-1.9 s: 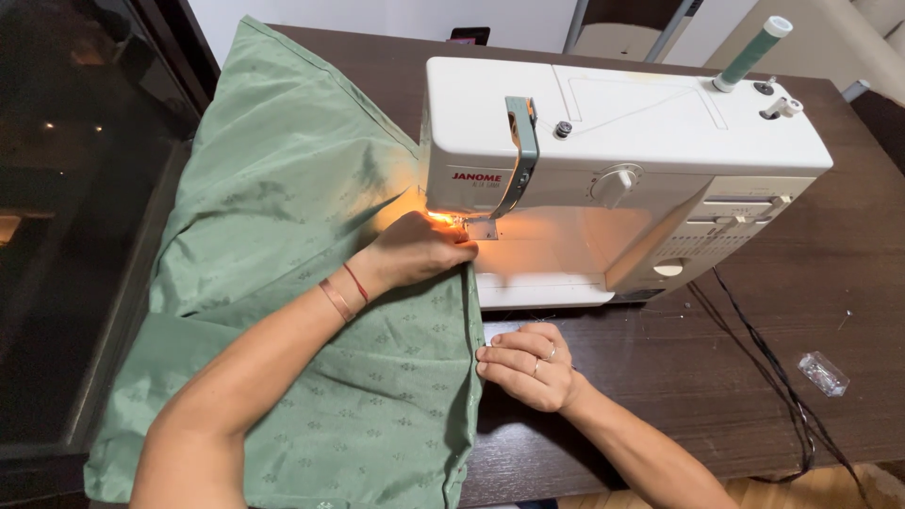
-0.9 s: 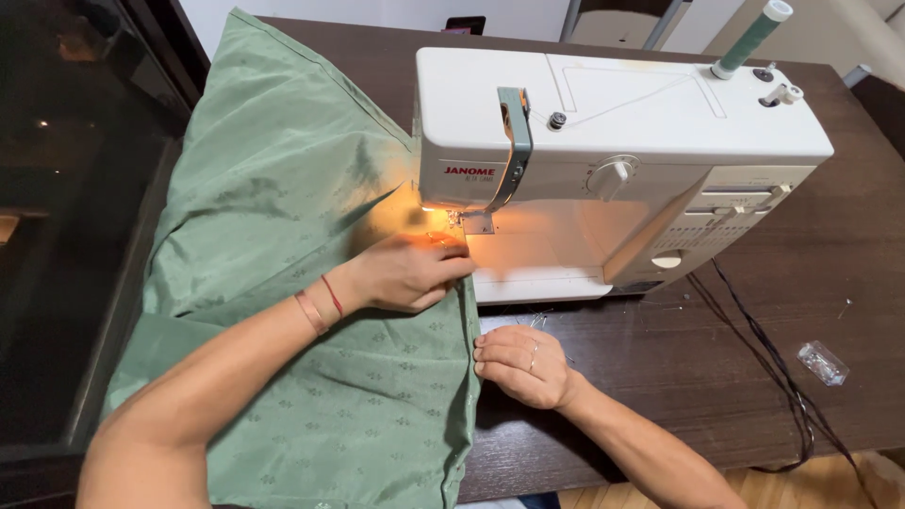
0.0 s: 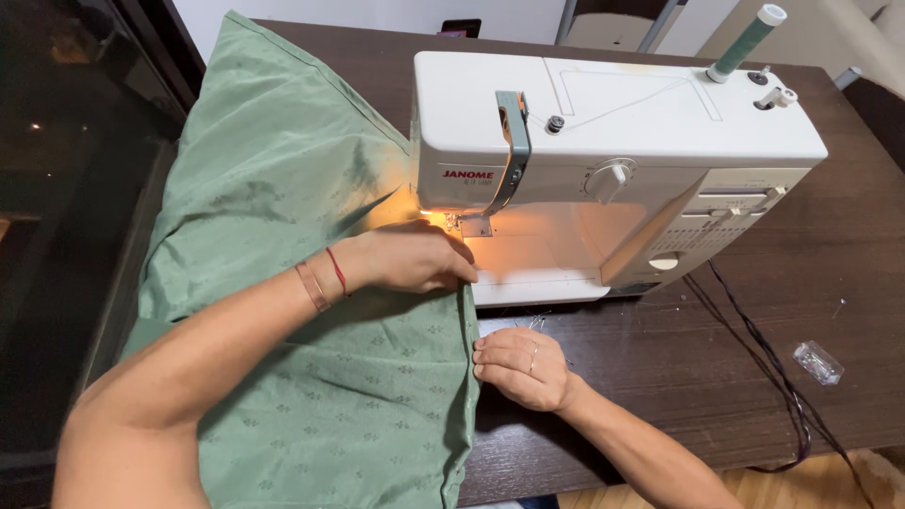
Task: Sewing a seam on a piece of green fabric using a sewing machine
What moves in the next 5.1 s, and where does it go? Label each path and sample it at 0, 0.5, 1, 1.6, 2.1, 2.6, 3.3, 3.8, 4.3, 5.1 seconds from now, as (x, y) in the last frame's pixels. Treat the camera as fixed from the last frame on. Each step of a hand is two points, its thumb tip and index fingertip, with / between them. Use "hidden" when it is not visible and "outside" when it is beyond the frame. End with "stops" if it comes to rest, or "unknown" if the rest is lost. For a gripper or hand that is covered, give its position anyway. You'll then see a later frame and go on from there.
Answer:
left hand: (456, 281)/(476, 286) (463, 277)/(466, 280) (460, 276)/(459, 279) (464, 291)/(466, 281) (456, 298)/(459, 294) (459, 321)/(459, 320) (461, 330)/(461, 323) (458, 343)/(478, 316) (457, 336)/(479, 305) (453, 315)/(476, 280)
right hand: (479, 369)/(474, 371) (476, 368)/(474, 371) (477, 369)/(474, 372) (478, 372)/(472, 372) (478, 374)/(471, 375) (476, 376)/(470, 379) (470, 369)/(465, 366) (470, 366)/(462, 357) (474, 353)/(466, 343) (476, 330)/(466, 319)

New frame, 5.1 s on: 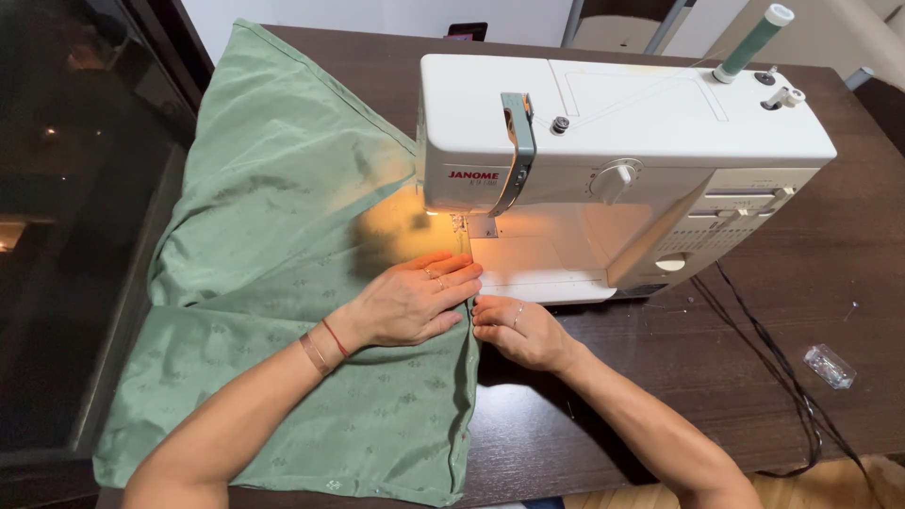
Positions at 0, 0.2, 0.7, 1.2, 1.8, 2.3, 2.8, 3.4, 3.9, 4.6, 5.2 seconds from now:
green fabric: (297, 271) (298, 268) (295, 263) (296, 264) (294, 262) (292, 265) (295, 256) (295, 249) stops
left hand: (459, 316)/(482, 281) (459, 312)/(482, 276) (461, 300)/(482, 262) (456, 300)/(474, 260) (452, 304)/(478, 274) (449, 304)/(473, 275) (449, 293)/(468, 261) (449, 281)/(455, 249) (447, 273)/(448, 249) (446, 270)/(440, 238) (449, 284)/(461, 268)
right hand: (482, 332)/(471, 321) (479, 325)/(469, 315) (483, 313)/(474, 306) (489, 314)/(484, 311) (478, 308)/(474, 297) (473, 322)/(465, 319) (473, 311)/(468, 308) (471, 303)/(464, 297) (465, 241)/(469, 231) (476, 235)/(485, 240) (462, 253)/(472, 246)

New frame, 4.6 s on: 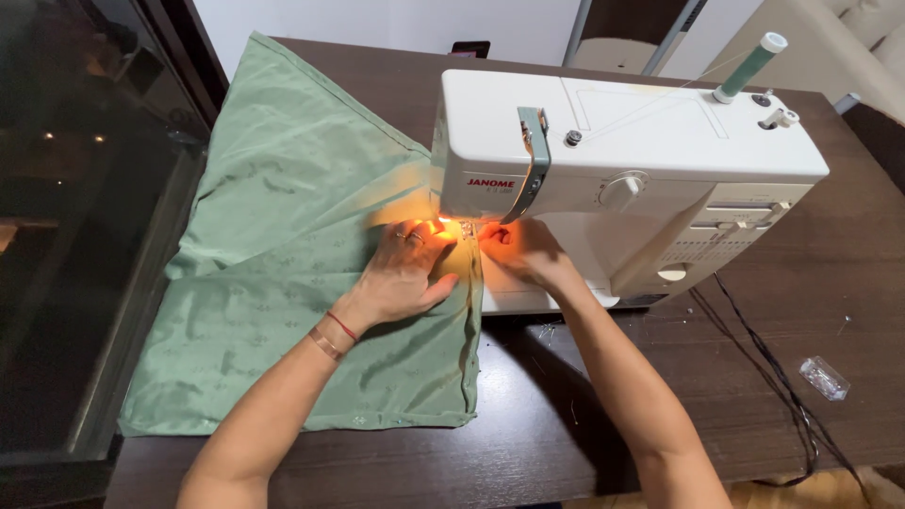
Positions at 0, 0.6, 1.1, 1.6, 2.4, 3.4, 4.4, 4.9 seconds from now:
left hand: (456, 278)/(451, 247) (460, 291)/(472, 275) (464, 292)/(474, 279) (464, 295)/(476, 285) (460, 297)/(469, 290) (461, 298)/(477, 287) (470, 301)/(476, 265) (467, 289)/(480, 269)
right hand: (484, 245)/(492, 250) (472, 261)/(481, 255) (474, 245)/(447, 252) (482, 246)/(476, 242) (486, 256)/(461, 246) (515, 248)/(521, 243) (459, 427)/(459, 394) (481, 431)/(471, 424)

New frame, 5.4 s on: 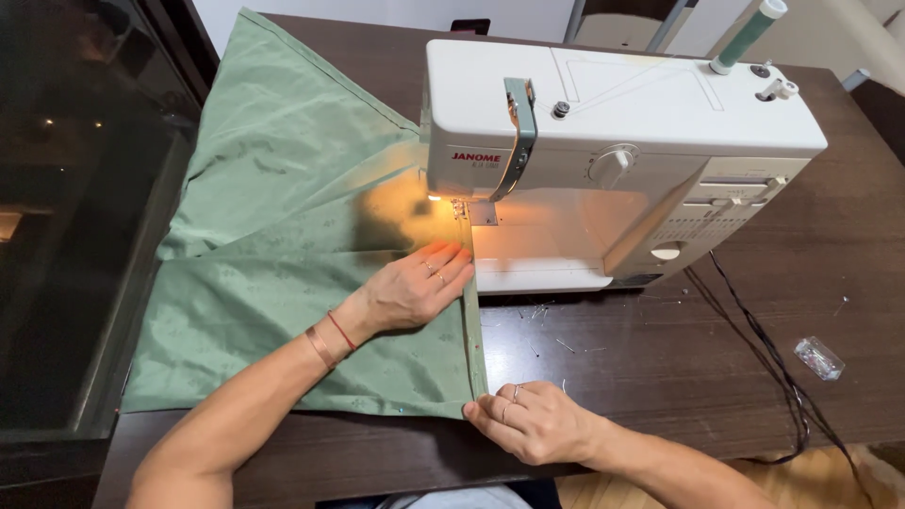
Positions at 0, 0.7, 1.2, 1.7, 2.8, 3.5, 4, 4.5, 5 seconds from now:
left hand: (457, 283)/(470, 268) (461, 303)/(472, 271) (461, 305)/(472, 272) (461, 265)/(470, 252) (446, 219)/(453, 227) (453, 292)/(467, 263) (451, 296)/(463, 261) (452, 290)/(460, 251) (454, 283)/(462, 237)
right hand: (480, 410)/(471, 404) (478, 414)/(467, 404) (478, 414)/(467, 407) (480, 418)/(468, 408) (483, 419)/(468, 408) (482, 418)/(468, 406) (480, 411)/(467, 402) (480, 393)/(469, 385) (477, 378)/(471, 372)

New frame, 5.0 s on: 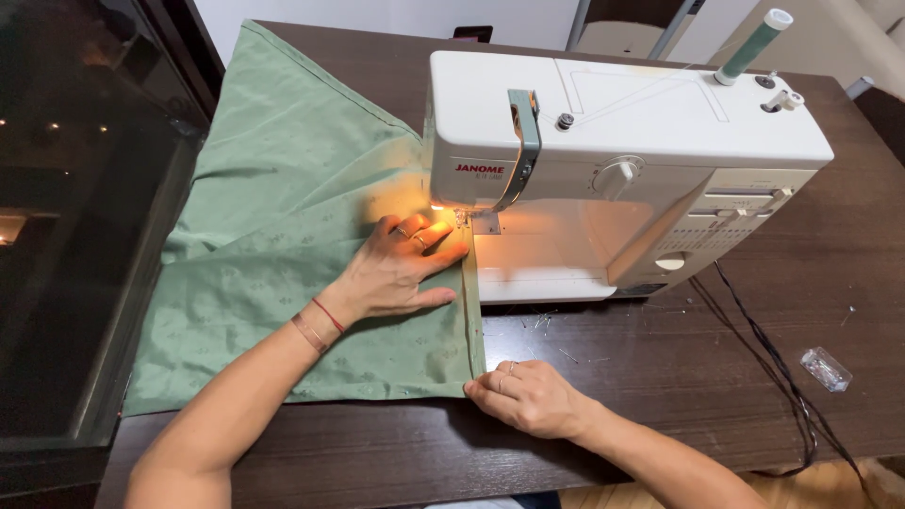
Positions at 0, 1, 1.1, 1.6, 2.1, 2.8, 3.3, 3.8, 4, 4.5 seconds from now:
green fabric: (301, 235) (300, 229) (300, 226) (296, 224) (298, 222) (296, 219) (294, 215) (295, 210) (294, 213) (292, 218)
left hand: (454, 295)/(461, 249) (449, 294)/(444, 255) (459, 353)/(466, 300) (469, 333)/(478, 319) (475, 318)/(477, 309) (469, 301)/(470, 300) (466, 287)/(465, 287) stops
right hand: (477, 393)/(471, 386) (476, 365)/(471, 361) (474, 363)/(472, 361) (476, 351)/(474, 348) (483, 307)/(498, 305) (467, 272)/(472, 259) (476, 250)/(474, 244) (468, 237)/(478, 239) (473, 234)/(484, 236) (472, 246)/(474, 236)

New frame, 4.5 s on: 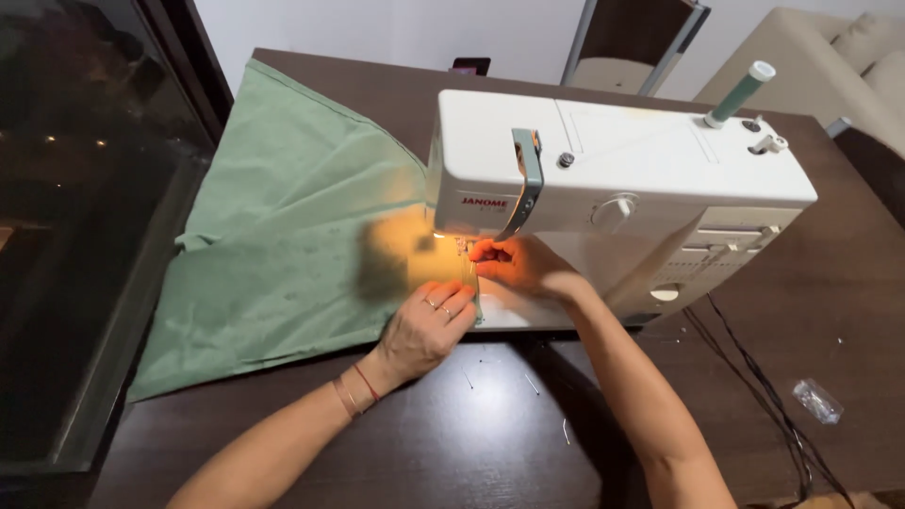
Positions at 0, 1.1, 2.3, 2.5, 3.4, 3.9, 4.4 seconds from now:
green fabric: (301, 238) (304, 232) (308, 228) (308, 228) (305, 225) (304, 222) (302, 218)
left hand: (470, 305)/(470, 305) (471, 315)/(477, 303) (466, 314)/(469, 312) (465, 313)/(467, 314) (468, 304)/(464, 303) (469, 297)/(462, 297) (469, 287)/(463, 287)
right hand: (475, 268)/(476, 258) (479, 334)/(479, 319) (479, 318)/(479, 318) (474, 316)/(477, 314) (474, 308)/(474, 302) (470, 299)/(471, 292) (470, 293)/(472, 283)

